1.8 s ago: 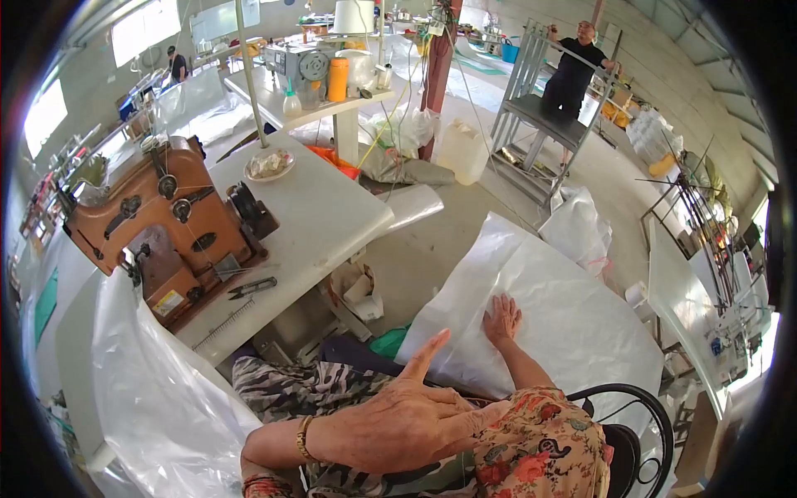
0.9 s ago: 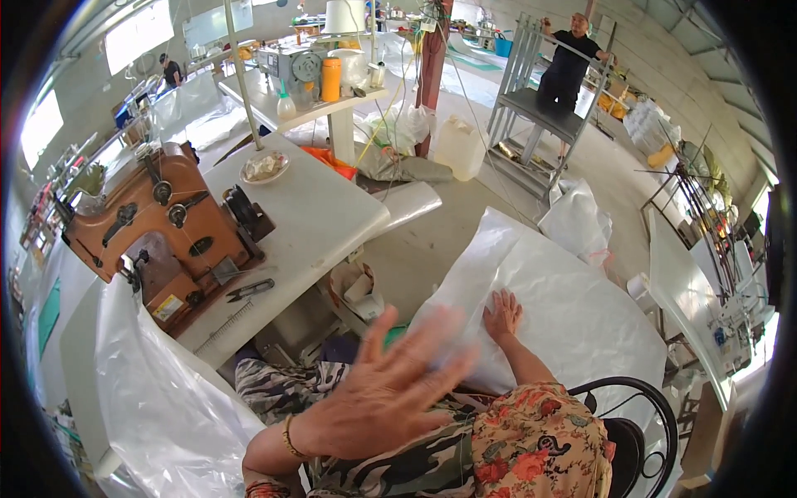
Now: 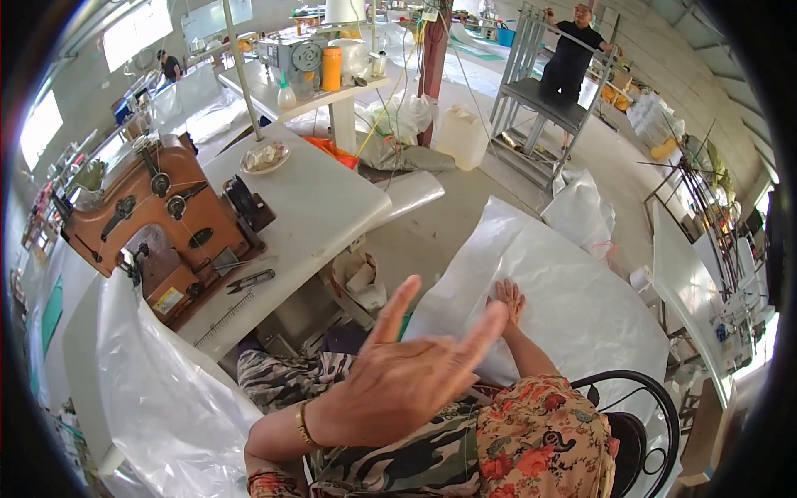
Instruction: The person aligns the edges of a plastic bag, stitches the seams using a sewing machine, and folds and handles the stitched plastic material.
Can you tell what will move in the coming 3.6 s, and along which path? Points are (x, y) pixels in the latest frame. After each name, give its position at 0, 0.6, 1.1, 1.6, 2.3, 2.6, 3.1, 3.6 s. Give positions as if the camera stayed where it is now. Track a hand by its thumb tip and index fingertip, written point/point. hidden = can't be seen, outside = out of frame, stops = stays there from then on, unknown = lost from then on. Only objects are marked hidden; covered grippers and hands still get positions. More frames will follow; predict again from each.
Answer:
large translucent white plastic bag: (166, 396) (166, 396) (166, 396) (166, 396) (166, 396) (166, 396) (177, 468) (192, 455)
left hand: (470, 378)/(489, 305) (464, 410)/(494, 375) (437, 408)/(453, 379) (443, 409)/(456, 387) (340, 413)/(331, 387) (261, 439)/(237, 423) (196, 441)/(177, 428) (228, 424)/(213, 425)

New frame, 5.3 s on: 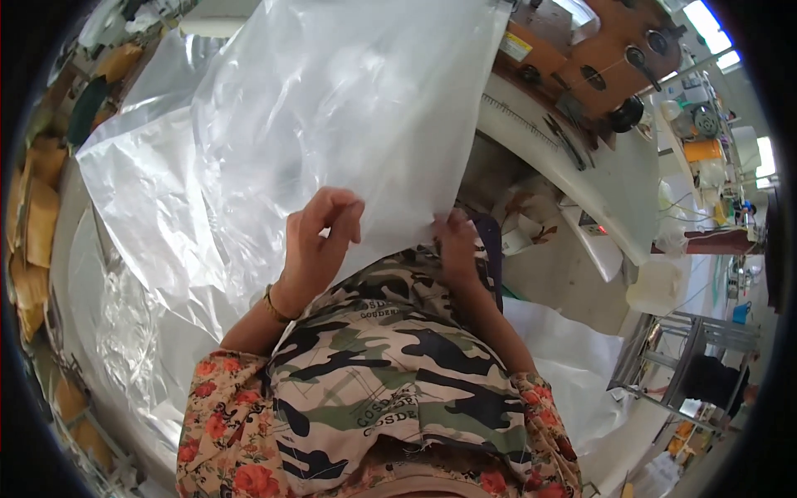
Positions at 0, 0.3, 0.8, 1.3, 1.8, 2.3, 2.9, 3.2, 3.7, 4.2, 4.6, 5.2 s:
large translucent white plastic bag: (326, 131) (323, 120) (306, 142) (292, 116) (271, 80) (271, 121) (297, 152) (301, 140) (305, 100) (321, 78) (326, 71) (311, 60)
left hand: (358, 211)/(358, 209) (400, 246)/(397, 244) (386, 269)/(388, 261) (305, 225)/(300, 226) (295, 258)/(311, 240) (343, 252)/(355, 237) (346, 281)/(368, 235) (354, 261)/(362, 224) (372, 238)/(382, 220) (387, 192)/(399, 172) (418, 124)/(426, 118) (475, 33)/(469, 35)
right hand: (436, 219)/(438, 213) (400, 278)/(399, 258) (377, 300)/(387, 294) (402, 200)/(399, 177) (267, 156)/(258, 141) (422, 140)/(400, 144) (474, 93)/(444, 91) (479, 52)/(461, 64) (466, 32)/(464, 50) (466, 33)/(467, 55) (467, 35)/(465, 59) (482, 36)/(461, 51)

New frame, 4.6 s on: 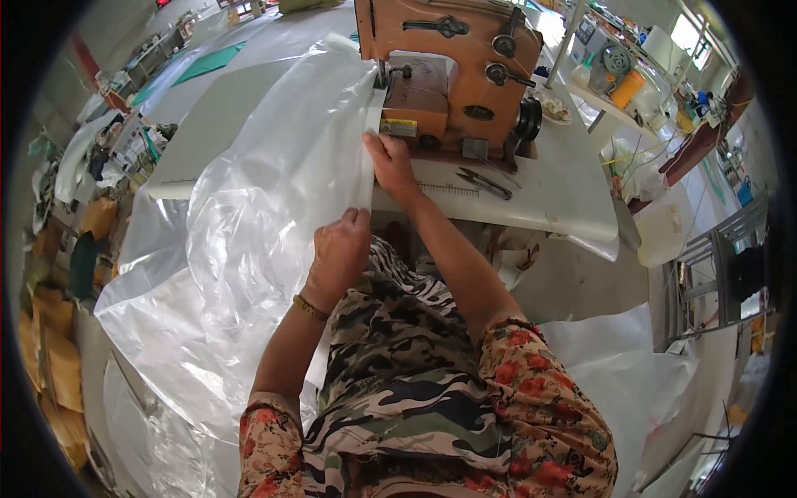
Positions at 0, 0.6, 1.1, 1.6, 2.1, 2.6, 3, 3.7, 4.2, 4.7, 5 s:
large translucent white plastic bag: (274, 212) (261, 204) (270, 213) (282, 229) (283, 243) (273, 258) (263, 240) (289, 259) (287, 249) (295, 258) (298, 263)
left hand: (358, 229)/(363, 221) (370, 130)/(367, 134) (328, 243)/(318, 221) (315, 263)/(308, 251) (270, 268)/(267, 285) (194, 265)/(204, 273) (129, 190)/(137, 199) (331, 277)/(343, 251) (308, 288)/(304, 269) (374, 319)/(360, 312) (370, 321)/(360, 318)
right hand: (365, 135)/(375, 154) (379, 127)/(370, 148) (373, 204)/(352, 201) (407, 302)/(410, 312) (381, 258)/(377, 237) (326, 181)/(320, 190) (316, 220)/(316, 234) (359, 296)/(344, 291) (363, 305)/(358, 305) (363, 349)/(359, 341) (427, 273)/(435, 257)

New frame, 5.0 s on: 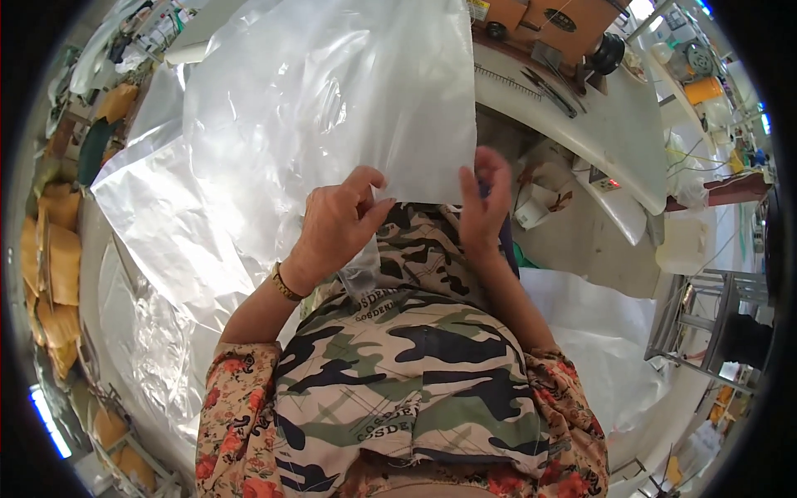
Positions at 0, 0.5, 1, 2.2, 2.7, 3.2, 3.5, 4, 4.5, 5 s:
large translucent white plastic bag: (318, 118) (315, 137) (321, 158) (318, 150) (318, 145) (323, 151) (319, 141) (335, 121) (332, 109) (327, 118)
left hand: (386, 203)/(375, 197) (403, 221)/(390, 220) (393, 211)/(409, 185) (403, 200)/(403, 185) (397, 199)/(396, 181) (422, 210)/(426, 196) (414, 193)/(413, 185) (413, 201)/(425, 195) (411, 208)/(436, 192) (419, 214)/(439, 200)
right hand: (464, 167)/(477, 154) (426, 213)/(418, 206) (433, 203)/(473, 154) (451, 232)/(464, 231) (443, 226)/(450, 222) (471, 208)/(466, 210) (434, 237)/(437, 232) (455, 141)/(461, 132) (436, 179)/(420, 156) (453, 183)/(448, 172)

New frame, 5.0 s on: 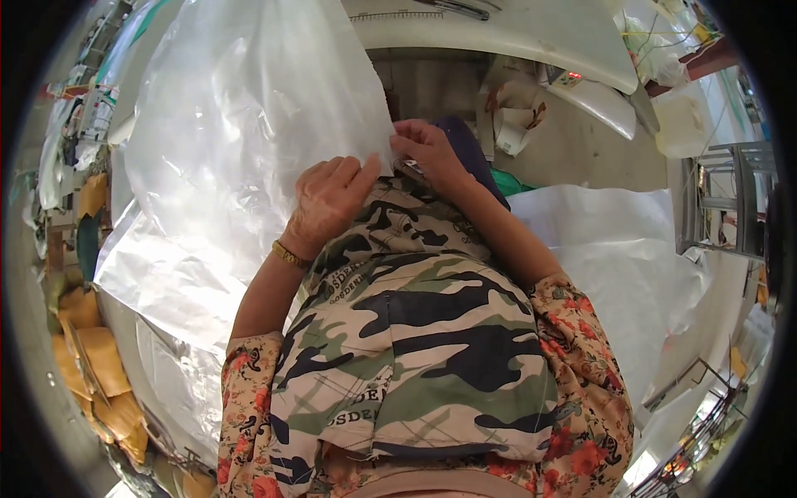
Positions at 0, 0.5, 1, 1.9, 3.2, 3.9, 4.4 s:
large translucent white plastic bag: (247, 131) (246, 139) (246, 135) (246, 147) stops
left hand: (365, 180)/(376, 159) (372, 205)/(386, 183) (371, 215)/(385, 193) (357, 222)/(366, 210) (375, 203)/(369, 196) (385, 217)/(382, 202) (374, 225)/(380, 204)
right hand: (397, 136)/(389, 128) (393, 152)/(382, 163) (387, 146)/(378, 173) (381, 160)/(369, 172) (379, 154)/(380, 192) (381, 153)/(387, 192) (381, 157)/(391, 195)

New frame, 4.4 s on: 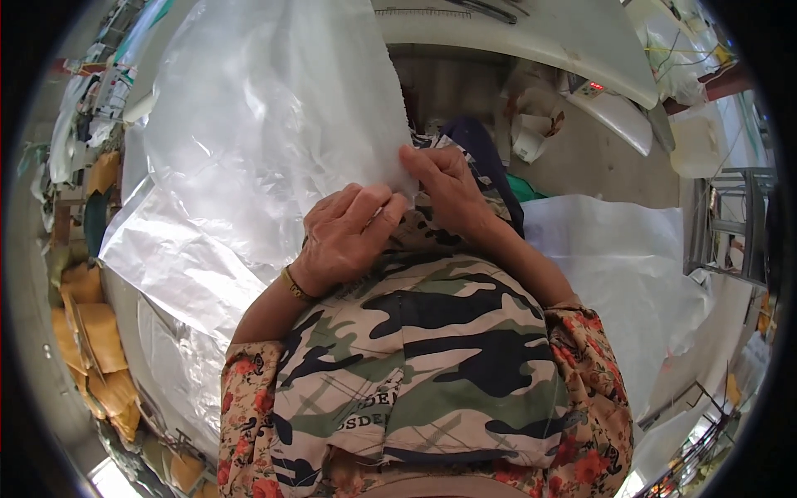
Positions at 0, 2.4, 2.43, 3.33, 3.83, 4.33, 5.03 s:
large translucent white plastic bag: (261, 131) (250, 123) (250, 124) (252, 136) (263, 159) (241, 146) (234, 113)
left hand: (389, 220)/(397, 199) (364, 195)/(391, 176) (364, 189)/(394, 174) (379, 185)/(392, 192) (424, 308)/(432, 278) (349, 218)/(357, 207) (341, 209)/(349, 201)
right hand: (401, 151)/(407, 191) (390, 187)/(390, 194) (390, 187)/(392, 193) (401, 214)/(414, 212) (383, 176)/(375, 183) (366, 146)/(344, 151) outside/(356, 16)

